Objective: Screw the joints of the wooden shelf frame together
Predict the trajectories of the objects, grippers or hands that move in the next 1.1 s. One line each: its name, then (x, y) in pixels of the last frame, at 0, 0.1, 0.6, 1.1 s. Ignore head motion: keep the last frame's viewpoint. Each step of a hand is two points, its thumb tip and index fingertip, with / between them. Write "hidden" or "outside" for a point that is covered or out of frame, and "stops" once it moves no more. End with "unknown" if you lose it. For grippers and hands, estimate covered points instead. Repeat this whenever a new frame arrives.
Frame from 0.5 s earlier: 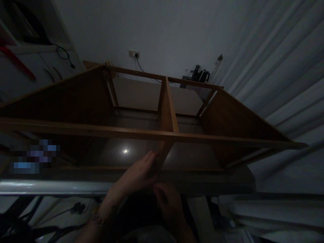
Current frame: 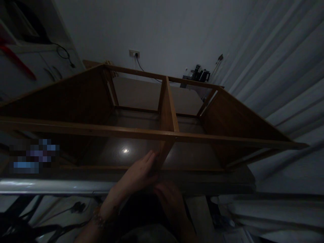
right hand: (158, 191)/(153, 191) (158, 191)/(154, 191) (157, 193)/(154, 193) (168, 193)/(166, 198)

